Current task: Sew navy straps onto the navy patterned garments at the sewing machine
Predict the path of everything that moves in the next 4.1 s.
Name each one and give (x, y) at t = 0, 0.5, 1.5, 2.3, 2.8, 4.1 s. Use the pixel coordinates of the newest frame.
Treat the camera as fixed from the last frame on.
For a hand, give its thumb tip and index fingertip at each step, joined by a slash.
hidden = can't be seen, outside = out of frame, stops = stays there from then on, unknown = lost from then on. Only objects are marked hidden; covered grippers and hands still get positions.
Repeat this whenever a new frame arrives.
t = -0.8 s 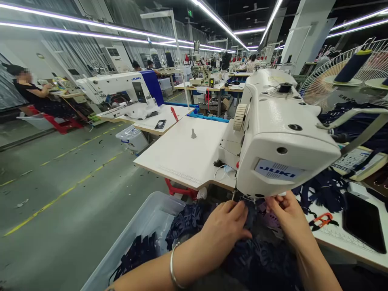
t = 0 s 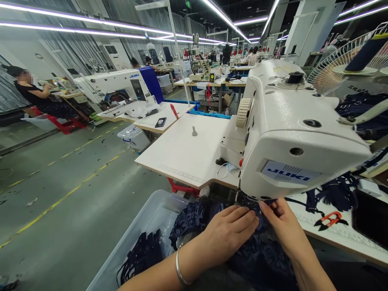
navy patterned garment: (262, 255) (262, 253) (268, 247) (269, 247) (266, 246) (269, 250)
left hand: (251, 232)/(260, 222) (252, 231)/(263, 222) (257, 228)/(259, 210) (261, 226)/(259, 207) (262, 226)/(255, 207) (264, 226)/(259, 208)
right hand: (260, 201)/(263, 203) (261, 201)/(264, 201) (257, 196)/(254, 194) (257, 193)/(255, 185) (255, 191)/(252, 185) (259, 191)/(254, 186)

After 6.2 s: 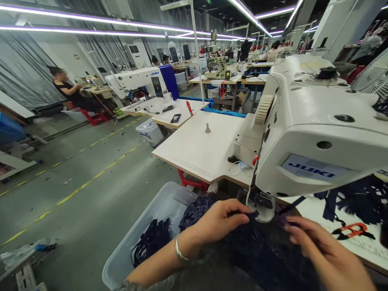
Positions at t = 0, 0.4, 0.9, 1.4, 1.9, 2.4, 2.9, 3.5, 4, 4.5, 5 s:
navy patterned garment: (264, 252) (262, 256) (264, 265) (267, 268) (267, 265) (266, 268) (268, 264) (266, 256) (272, 263) (267, 263) (267, 268)
navy strap with metal slider: (280, 220) (276, 232) (271, 239) (272, 242) (271, 240) (269, 242) (270, 238) (270, 223) (277, 224) (282, 222) (297, 250)
left hand: (250, 219)/(252, 213) (263, 226)/(266, 228) (262, 232)/(262, 235) (259, 236)/(263, 241) (258, 234)/(263, 240) (262, 241)/(263, 247) (264, 249)/(265, 252) (264, 231)/(252, 222) (267, 234)/(260, 232) (272, 237)/(261, 232) (270, 244)/(260, 247)
right hand: (286, 232)/(282, 220) (271, 232)/(268, 225) (271, 226)/(264, 233) (275, 240)/(267, 240) (273, 236)/(264, 234) (273, 242)/(273, 255) (273, 234)/(266, 236) (285, 237)/(272, 235) (304, 245)/(293, 242) (279, 231)/(275, 231) (277, 244)/(284, 248)

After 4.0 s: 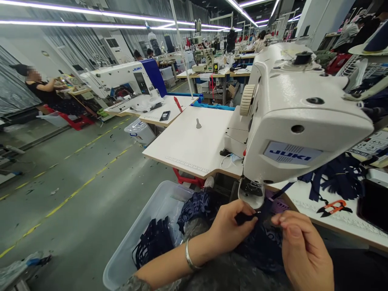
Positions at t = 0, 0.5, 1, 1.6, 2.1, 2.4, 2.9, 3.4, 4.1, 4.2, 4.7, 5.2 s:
navy patterned garment: (262, 247) (258, 247) (257, 252) (259, 253) (260, 253) (259, 246) (261, 240) (264, 235) (260, 244) (261, 245) (260, 249) (260, 246)
navy strap with metal slider: (266, 210) (270, 208) (284, 232) (284, 228) (284, 229) (273, 204) (267, 191) (267, 190) (279, 206) (280, 209) (285, 220) (274, 205)
left hand: (257, 220)/(250, 219) (262, 222)/(251, 219) (259, 229)/(250, 234) (260, 229)/(250, 234) (258, 231)/(249, 236) (252, 216)/(248, 212) (253, 222)/(261, 208) (251, 216)/(261, 208) (264, 218)/(259, 209) (261, 215)/(257, 212) (254, 217)/(253, 225) (258, 216)/(251, 210)
right hand: (289, 226)/(280, 224) (268, 216)/(265, 217) (266, 228)/(273, 232) (266, 227)/(269, 229) (265, 230)/(270, 232) (260, 207)/(261, 205) (258, 195)/(259, 188) (262, 190)/(261, 190) (264, 212)/(264, 213) (265, 215)/(266, 215) (264, 219)/(263, 219) (260, 208)/(259, 206)

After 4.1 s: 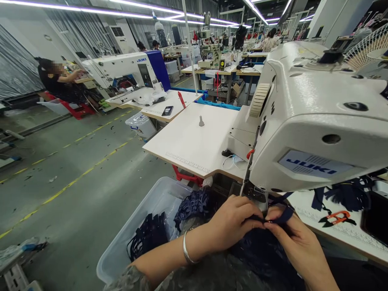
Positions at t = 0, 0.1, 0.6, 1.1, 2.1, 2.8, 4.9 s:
navy patterned garment: (262, 255) (263, 255) (261, 260) (261, 256) (265, 244) (265, 245) (225, 224)
navy strap with metal slider: (284, 216) (285, 219) (290, 231) (279, 213) (262, 194) (262, 194) hidden
left hand: (268, 228)/(262, 217) (264, 224)/(260, 220) (256, 225)/(254, 233) (260, 224)/(253, 217) (258, 217)/(261, 202) (259, 216)/(261, 201) (173, 185)/(179, 185)
right hand: (267, 220)/(267, 220) (268, 223)/(268, 223) (267, 228)/(267, 228) (263, 216)/(261, 213) (265, 184)/(260, 181) (262, 179)/(258, 175) (276, 248)/(256, 248)

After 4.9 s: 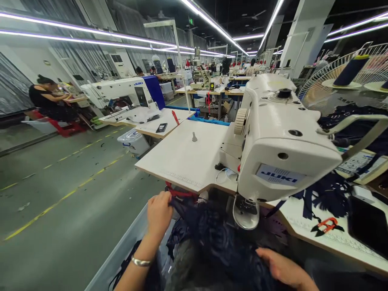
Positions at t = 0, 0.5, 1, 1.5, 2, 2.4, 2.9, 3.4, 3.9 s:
navy patterned garment: (221, 242) (263, 264) (262, 265) (259, 290) (253, 253) (257, 251) stops
left hand: (168, 203)/(173, 203) (251, 255)/(248, 254) (256, 261)/(247, 253) (260, 280)/(253, 258) (246, 231)/(257, 223) (245, 221)/(251, 212) (243, 222)/(251, 210) stops
right hand: (272, 263)/(255, 267) (268, 223)/(268, 245) (264, 226)/(265, 239) (252, 259)/(239, 249) (261, 220)/(256, 208) (259, 202)/(264, 209) (258, 204)/(270, 214) (257, 204)/(266, 215) (258, 204)/(263, 211)

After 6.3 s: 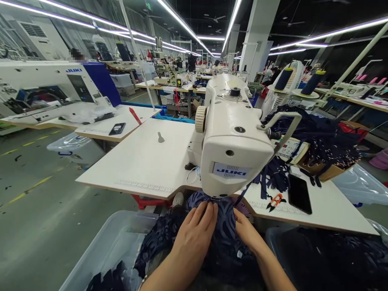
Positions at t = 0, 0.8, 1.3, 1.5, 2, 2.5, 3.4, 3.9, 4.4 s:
navy patterned garment: (221, 238) (224, 253) (225, 248) (229, 252) (228, 252) (226, 254) (225, 253) (224, 254) (224, 251)
navy strap with metal slider: hidden (266, 181) (269, 183) (271, 182) (232, 196) (227, 200) (225, 200) stops
left hand: (210, 222)/(217, 206) (223, 222)/(222, 226) (214, 211)/(217, 214) (218, 210)/(218, 202) (221, 226)/(225, 218) (220, 229)/(221, 218) (219, 229)/(224, 216) (222, 225)/(220, 209) (221, 223)/(220, 207)
right hand: (226, 213)/(222, 217) (266, 178)/(262, 183) (272, 173)/(275, 180) (279, 179)/(276, 181) (230, 194)/(234, 193) (225, 199)/(231, 204) (225, 196)/(228, 196) (221, 191)/(219, 186) (218, 192)/(219, 192)

